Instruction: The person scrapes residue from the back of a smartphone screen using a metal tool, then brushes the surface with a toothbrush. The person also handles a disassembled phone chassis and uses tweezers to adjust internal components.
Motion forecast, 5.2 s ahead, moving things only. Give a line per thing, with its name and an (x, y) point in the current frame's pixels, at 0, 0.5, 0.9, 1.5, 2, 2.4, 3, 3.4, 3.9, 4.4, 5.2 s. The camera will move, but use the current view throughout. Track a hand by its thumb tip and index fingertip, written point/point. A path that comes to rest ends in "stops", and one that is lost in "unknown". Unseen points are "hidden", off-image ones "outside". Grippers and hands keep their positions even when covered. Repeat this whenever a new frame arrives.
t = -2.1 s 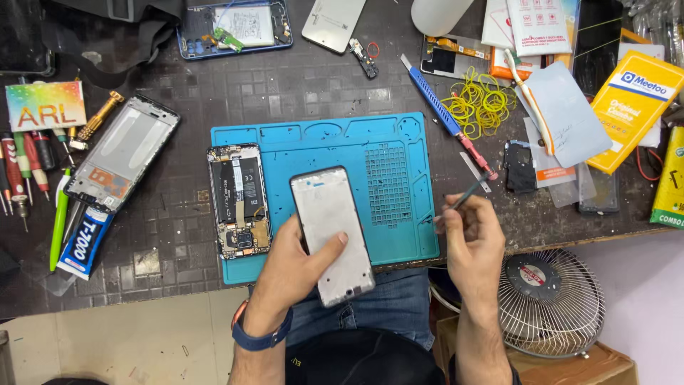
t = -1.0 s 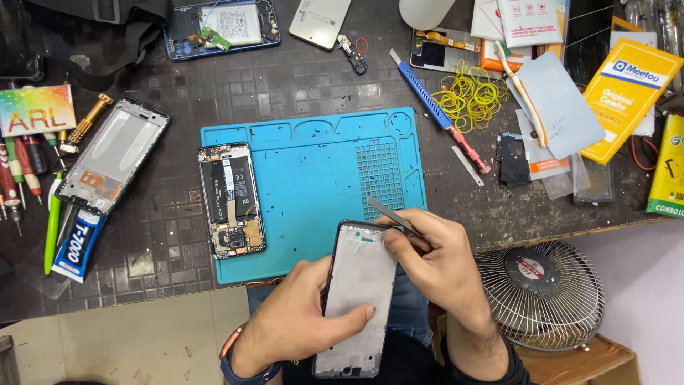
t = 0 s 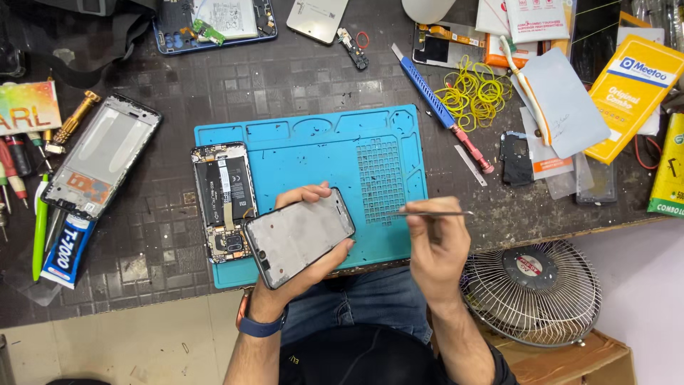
gray phone frame with black rim: (299, 236) (299, 237) (297, 239) (297, 237) (295, 235) (296, 235) (295, 235) (295, 235) (312, 250) stops
metal tweezers: (434, 213) (387, 243) (384, 243) (373, 253) (365, 228) (367, 230) (364, 220) (362, 231) (372, 190) (358, 181) (378, 171)
left hand: (349, 244)/(318, 196) (346, 242)/(317, 201) (344, 240)/(315, 201) (342, 242)/(315, 202) (340, 240)/(314, 199) (340, 239)/(312, 201) (341, 238)/(312, 202) (342, 240)/(313, 204) (357, 244)/(324, 210) stops
right hand: (411, 214)/(411, 209) (371, 238)/(381, 233) (370, 240)/(379, 236) (360, 239)/(366, 235) (352, 214)/(362, 217) (354, 215)/(364, 218) (356, 212)/(369, 216) (352, 214)/(365, 222) (368, 194)/(370, 185) (350, 191)/(359, 188) (362, 191)/(368, 190)

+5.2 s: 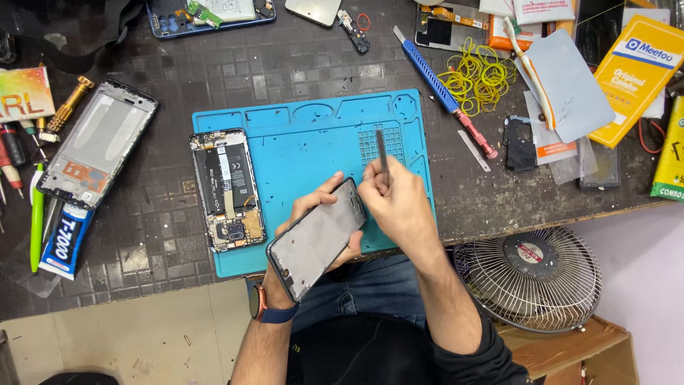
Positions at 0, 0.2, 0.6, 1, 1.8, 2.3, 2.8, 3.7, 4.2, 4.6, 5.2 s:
gray phone frame with black rim: (317, 238) (317, 238) (317, 239) (315, 238) (244, 209) (236, 206) (253, 207) (264, 232) (226, 249) (250, 249) (293, 233)
metal tweezers: (383, 158) (401, 158) (369, 176) (364, 181) (396, 156) stops
white and orange toothbrush: (532, 74) (532, 74) (532, 74) (532, 74) (525, 69) (438, 236) (397, 245) (401, 280) (440, 298) (389, 263) (389, 252)
left hand: (361, 235)/(331, 198) (362, 236)/(331, 198) (362, 236)/(331, 198) (362, 236)/(333, 196) (260, 235)/(278, 148) (243, 250)/(301, 144) (281, 260)/(321, 135) (297, 277)/(341, 169) (250, 304)/(321, 221) (292, 300)/(338, 220) (339, 281)/(357, 192)
right hand: (364, 181)/(370, 179) (375, 171)/(376, 172) (355, 185)/(359, 171) (353, 184)/(357, 173) (533, 83)/(543, 67) (429, 228)/(411, 221) (387, 266)/(367, 254) (400, 275)/(374, 252) (427, 294)/(441, 286) (392, 276)/(366, 255) (397, 280)/(369, 245)

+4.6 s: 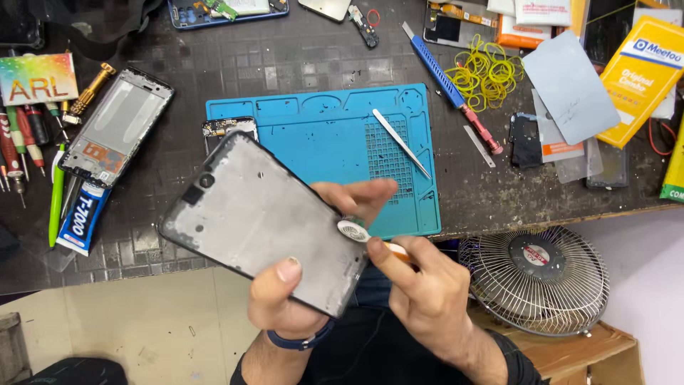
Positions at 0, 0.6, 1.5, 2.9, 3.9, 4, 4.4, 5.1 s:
gray phone frame with black rim: (265, 222) (305, 215) (325, 219) (295, 219) (301, 220) (318, 217) (329, 216) (290, 201)
white and orange toothbrush: (395, 251) (397, 241) (416, 275) (414, 286) (385, 301) (375, 291) (347, 271) (397, 295)
left hand: (303, 268)/(348, 203) (347, 259)/(367, 180) (335, 218)/(346, 183) (278, 228)/(323, 171) (236, 254)/(319, 178) (252, 255)/(336, 177) (268, 247)/(345, 178) (215, 229)/(291, 151)
right hand: (398, 268)/(373, 244) (402, 272)/(377, 235) (421, 301)/(397, 254) (420, 308)/(406, 268) (383, 317)/(354, 273) (377, 310)/(353, 267) (363, 295)/(335, 250) (398, 300)/(389, 264)

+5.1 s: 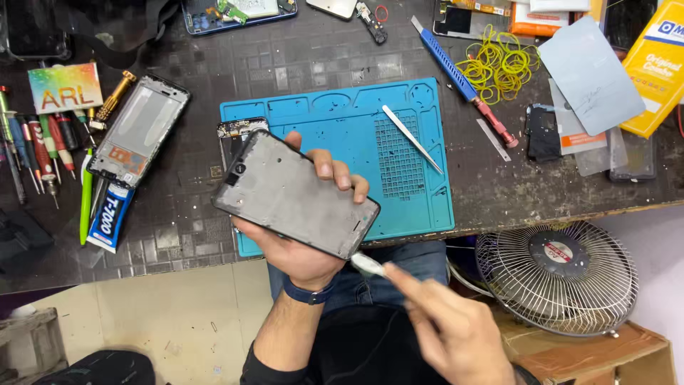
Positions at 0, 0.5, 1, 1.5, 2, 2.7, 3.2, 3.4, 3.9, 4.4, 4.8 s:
gray phone frame with black rim: (296, 195) (364, 258) (361, 196) (315, 185) (321, 194) (321, 195) (302, 203) (303, 201) (300, 191) (284, 193) (288, 203)
white and orange toothbrush: (401, 287) (459, 210) (495, 213) (407, 285) (414, 264) (408, 242) (452, 286) (439, 285) (421, 265) (377, 304) (388, 303)
left hand: (224, 221)/(297, 145) (267, 224)/(372, 179) (336, 215)/(404, 177) (299, 230)/(360, 126) (332, 238)/(371, 141) (334, 224)/(362, 164) (301, 228)/(347, 163) (304, 229)/(350, 157) (311, 232)/(344, 148) (286, 236)/(333, 148) (240, 279)/(339, 165)
right hand: (406, 294)/(396, 257) (440, 215)/(432, 218) (480, 226)/(509, 185) (401, 282)/(402, 266) (416, 273)/(411, 246) (417, 276)/(394, 234) (447, 288)/(453, 260) (435, 289)/(435, 260) (425, 283)/(412, 240) (376, 311)/(362, 278) (386, 311)/(369, 274)

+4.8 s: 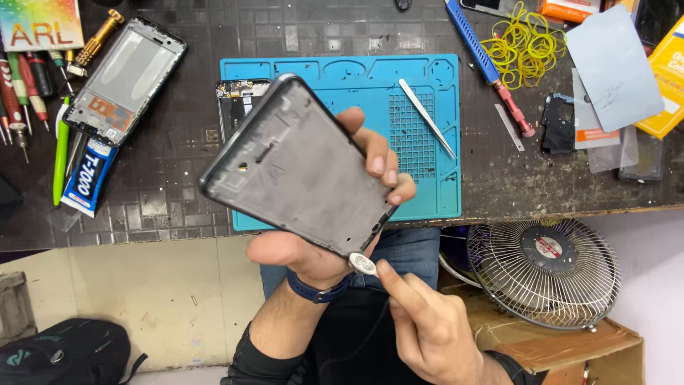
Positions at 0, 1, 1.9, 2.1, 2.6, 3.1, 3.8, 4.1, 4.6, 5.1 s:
gray phone frame with black rim: (299, 171) (289, 167) (277, 183) (272, 193) (273, 182) (317, 179) (325, 183) stops
metal tweezers: (427, 119) (427, 119) (427, 119) (427, 119) (427, 119) (427, 119) (461, 169) (427, 199) (422, 204) (419, 200)
white and orange toothbrush: (395, 286) (442, 295) (409, 276) (408, 278) (410, 281) (499, 109) (498, 117) stops
left hand: (243, 253)/(357, 133) (211, 244)/(327, 134) (242, 287)/(319, 146) (272, 196)/(312, 128) (244, 285)/(307, 140) (385, 208)/(327, 144) (375, 196)/(331, 151) stops
right hand: (390, 293)/(377, 255) (446, 301)/(433, 263) (410, 289)/(391, 255) (408, 292)/(387, 255) (419, 297)/(405, 261) (498, 131)/(511, 98) (428, 181)/(435, 173) (400, 200)/(410, 192) (396, 200)/(407, 194) (394, 191)/(400, 186)

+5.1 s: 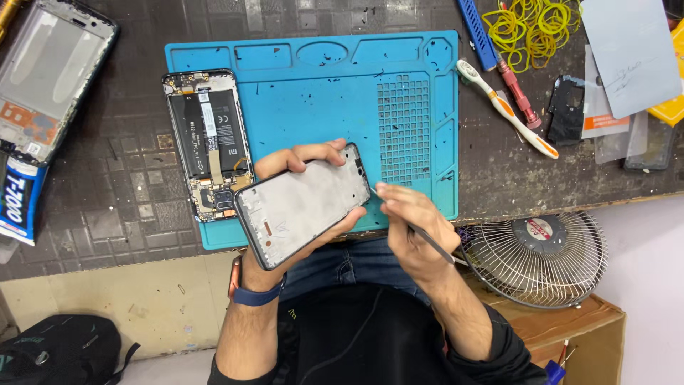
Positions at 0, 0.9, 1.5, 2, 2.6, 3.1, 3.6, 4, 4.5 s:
metal tweezers: (417, 228) (417, 221) (418, 210) (422, 216) (424, 207) (428, 198) (427, 204) (416, 197) (467, 193)
left hand: (363, 215)/(308, 167) (365, 213)/(308, 167) (361, 213)/(307, 168) (362, 215)/(309, 166) (363, 211)/(308, 165) (364, 215)/(307, 168) (366, 213)/(307, 169) (364, 214)/(308, 169) (358, 246)/(303, 187)
right hand: (384, 198)/(392, 196) (387, 193)/(389, 193) (383, 191)/(386, 190) (382, 188)/(379, 185) (382, 186)/(379, 181) (382, 196)/(385, 192) (379, 187)/(381, 183) (380, 196)/(381, 190) (404, 198)/(401, 193)

